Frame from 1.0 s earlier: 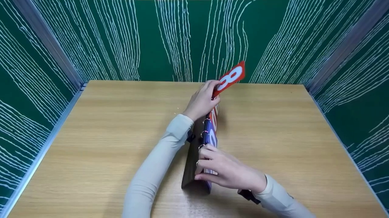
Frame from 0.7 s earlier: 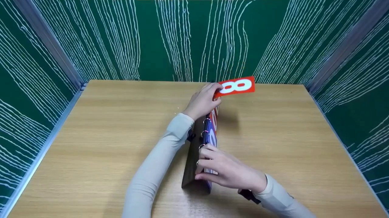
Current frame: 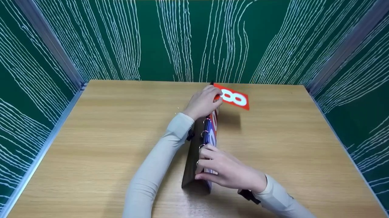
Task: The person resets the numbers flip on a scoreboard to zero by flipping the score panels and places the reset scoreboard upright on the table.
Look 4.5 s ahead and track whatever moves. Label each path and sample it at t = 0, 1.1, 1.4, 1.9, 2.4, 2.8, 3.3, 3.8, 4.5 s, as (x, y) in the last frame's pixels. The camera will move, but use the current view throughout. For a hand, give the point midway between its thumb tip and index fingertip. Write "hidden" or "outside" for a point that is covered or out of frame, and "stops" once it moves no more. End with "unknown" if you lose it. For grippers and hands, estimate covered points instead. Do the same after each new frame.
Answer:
red score card with white 8: (232, 97) hidden hidden (216, 99) stops
left hand: (230, 95) (228, 95) (227, 92) (224, 87) (214, 85) (206, 99) (204, 107) stops

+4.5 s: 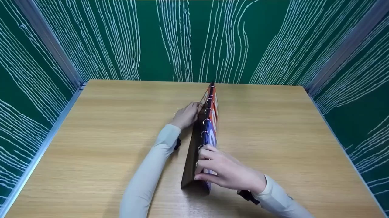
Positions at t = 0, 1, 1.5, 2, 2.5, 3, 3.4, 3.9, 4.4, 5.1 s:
red score card with white 0 and 8 on opposite sides: (204, 99) (202, 96) (199, 96) (196, 94) (193, 86) (199, 77) (209, 74) (223, 74) (235, 85) (218, 99)
left hand: (206, 108) (201, 105) (196, 104) (191, 98) (187, 87) (197, 79) (215, 80) (226, 88) (228, 93) (227, 98)

